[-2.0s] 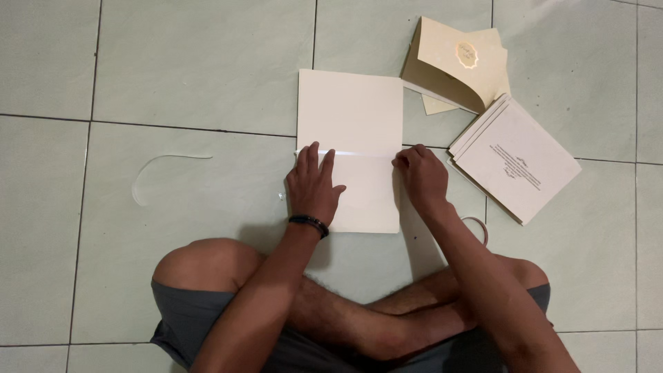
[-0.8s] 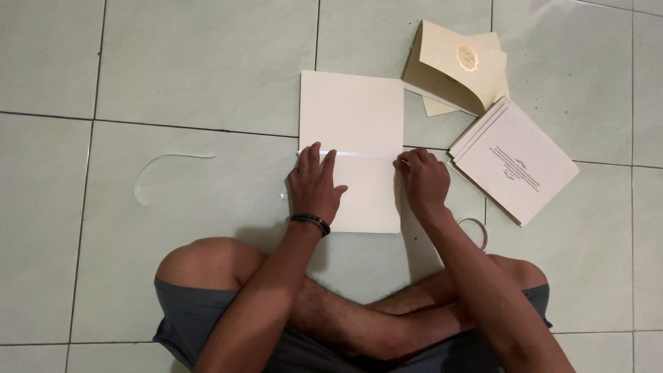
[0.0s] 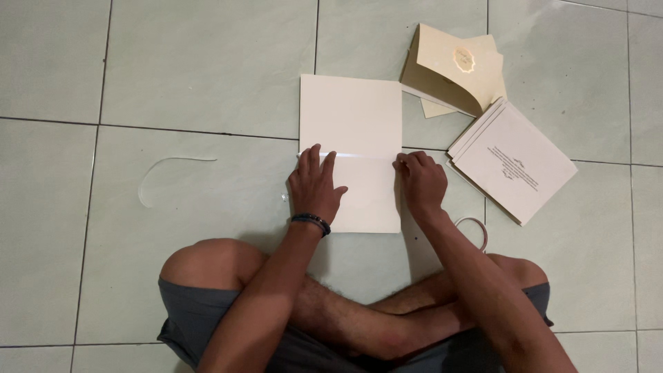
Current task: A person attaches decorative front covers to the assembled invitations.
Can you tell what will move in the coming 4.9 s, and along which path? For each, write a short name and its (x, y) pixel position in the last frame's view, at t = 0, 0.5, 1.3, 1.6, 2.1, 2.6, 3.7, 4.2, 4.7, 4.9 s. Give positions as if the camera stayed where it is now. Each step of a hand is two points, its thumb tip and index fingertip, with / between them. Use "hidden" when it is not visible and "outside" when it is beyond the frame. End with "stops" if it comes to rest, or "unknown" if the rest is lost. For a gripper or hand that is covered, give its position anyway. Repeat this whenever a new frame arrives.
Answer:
folded white printed invitation insert: (515, 166) (515, 166) (515, 166) (515, 166) (515, 166) (515, 166) (513, 168) (542, 176) (407, 202) (372, 219)
thin white tape backing strip: (351, 155) (351, 155) (352, 156) (352, 156) (352, 156) (344, 155) (188, 164) stops
left hand: (345, 189)/(332, 155) (345, 188)/(333, 155) (344, 188)/(332, 156) (345, 189)/(333, 156) (344, 189)/(332, 157) (349, 195)/(347, 176) (350, 191)/(349, 176) (346, 179)/(351, 167) (346, 173)/(332, 137) (329, 178)/(331, 166)
right hand: (396, 163)/(401, 160) (402, 162)/(403, 157) (410, 166)/(407, 160) (390, 175)/(403, 168) (400, 165)/(400, 162) (380, 157)/(387, 155) (537, 166)/(567, 174) (594, 191)/(603, 192) (462, 187)/(464, 182) (457, 184)/(458, 157)

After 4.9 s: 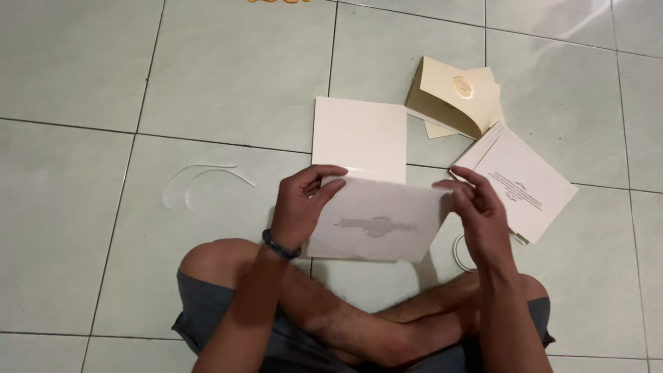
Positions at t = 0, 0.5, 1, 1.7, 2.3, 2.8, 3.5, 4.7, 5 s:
folded white printed invitation insert: (377, 222) (354, 231) (357, 239) (363, 214) (363, 210) stops
left hand: (339, 183)/(341, 172) (342, 196)/(345, 193) (360, 213)/(361, 213) (324, 185)/(318, 179) (320, 185)/(319, 187) (313, 185)/(309, 176) stops
right hand: (456, 193)/(457, 169) (405, 206)/(403, 200) (367, 220)/(363, 215) (410, 190)/(410, 188) (406, 183)/(401, 176) (406, 183)/(412, 181) stops

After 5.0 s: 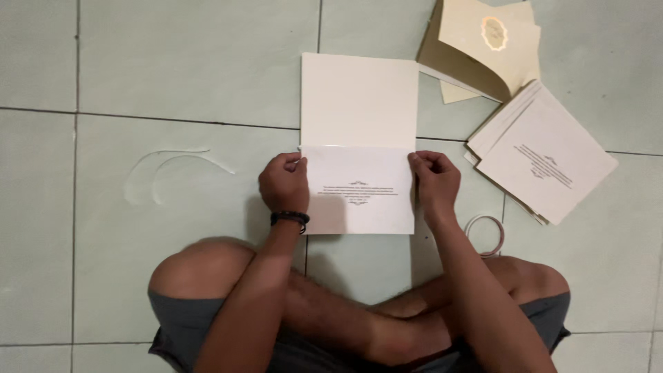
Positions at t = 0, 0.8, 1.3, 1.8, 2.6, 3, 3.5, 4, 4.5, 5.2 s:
cream invitation cover with gold emblem: (358, 145) (358, 145) (358, 145) (358, 145) (358, 145) (358, 145) (353, 146) (354, 146) (357, 147) (357, 117)
folded white printed invitation insert: (359, 191) (359, 191) (359, 190) (357, 190) (358, 188) (354, 183) (350, 186) (352, 190) (355, 206) (358, 114)
left hand: (301, 161)/(298, 157) (300, 161)/(298, 157) (299, 161)/(297, 157) (304, 163)/(298, 144) (353, 181)/(342, 148) (313, 163)/(305, 139) (292, 152)/(291, 127) (289, 144)/(291, 135) (287, 143)/(292, 135) (320, 153)/(294, 135)
right hand: (410, 156)/(415, 154) (410, 155)/(413, 156) (410, 155)/(413, 156) (408, 158)/(409, 155) (375, 182)/(367, 148) (409, 176)/(418, 149) (358, 227)/(350, 198) (372, 222)/(362, 219) (377, 207)/(375, 196) (371, 104)/(366, 85)

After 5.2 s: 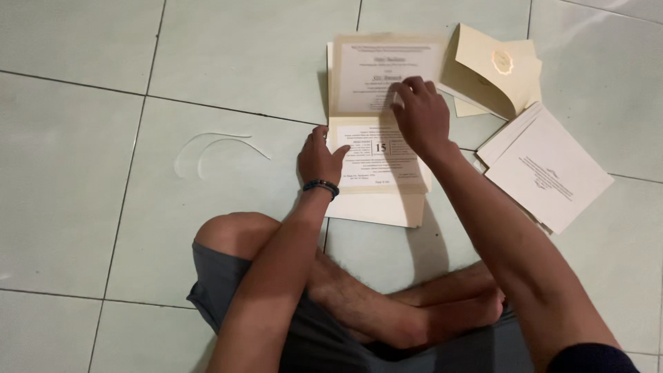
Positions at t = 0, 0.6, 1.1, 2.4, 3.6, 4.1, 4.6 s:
cream invitation cover with gold emblem: (384, 116) (377, 141) (379, 142) (383, 140) (392, 129) (404, 136) (384, 143)
folded white printed invitation insert: (384, 116) (377, 141) (379, 142) (382, 140) (391, 129) (402, 138) (358, 157)
left hand: (346, 148)/(325, 131) (340, 168)/(319, 134) (333, 144)/(333, 129) (331, 133)/(331, 118) (348, 154)/(341, 136) (332, 135)/(322, 128) (313, 99)/(317, 110)
right hand: (396, 108)/(394, 91) (403, 151)/(424, 134) (414, 152)/(429, 136) (427, 149)/(433, 132) (425, 151)/(431, 149) (439, 155)/(449, 143) (412, 176)/(399, 149)

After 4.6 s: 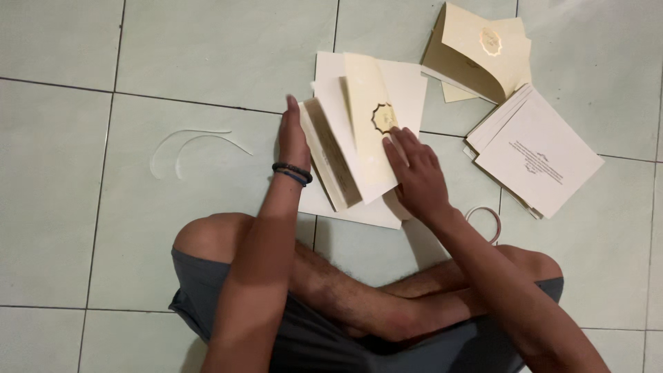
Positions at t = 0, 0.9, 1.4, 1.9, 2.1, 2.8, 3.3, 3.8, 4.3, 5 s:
cream invitation cover with gold emblem: (368, 135) (362, 152) (362, 151) (362, 153) (361, 154) (360, 155) (360, 152) (359, 154) stops
left hand: (291, 91)/(297, 102) (328, 138)/(318, 122) (326, 141)/(319, 122) (313, 139)/(316, 123) (315, 140)/(320, 125) (330, 146)/(323, 116) (376, 183)/(385, 152) (376, 184)/(385, 151) (376, 183)/(384, 150) (358, 148)/(363, 131)
right hand: (399, 167)/(384, 140) (360, 169)/(372, 130) (354, 169)/(367, 133) (353, 171)/(366, 135) (353, 171)/(366, 135) (355, 167)/(367, 134) (393, 143)/(401, 144) (392, 97)/(399, 100) (402, 169)/(413, 173) (406, 189)/(419, 187)

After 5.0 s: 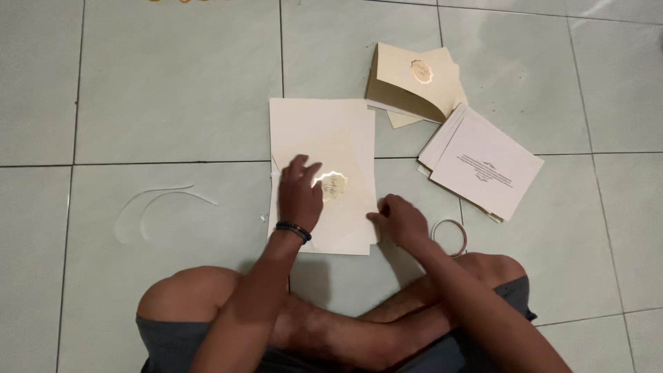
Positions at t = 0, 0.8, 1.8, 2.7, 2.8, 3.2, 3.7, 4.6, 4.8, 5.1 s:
cream invitation cover with gold emblem: (326, 190) (414, 74) stops
cream invitation cover sheet: (319, 174) (319, 174) (320, 178) (327, 173) (326, 174) (320, 178) (322, 175) (343, 163) (342, 163) (336, 170)
stack of white printed inserts: (481, 163) (481, 163) (483, 166) (486, 179) stops
left hand: (318, 184)/(320, 167) (283, 166)/(287, 151) (272, 178)/(265, 166) (284, 203)/(280, 196) (285, 208)/(281, 199) (268, 209)/(259, 199) (279, 186)/(268, 173) (333, 227)/(315, 185) (332, 226)/(315, 184) (313, 219)/(315, 183)
right hand: (369, 216)/(381, 211) (470, 71)/(486, 52) (429, 164)/(433, 145) (398, 199)/(397, 185) (381, 194)/(383, 177) (367, 197)/(370, 181) (365, 191)/(372, 172) (389, 150)/(370, 148) (382, 150)/(363, 150) (364, 158)/(353, 147)

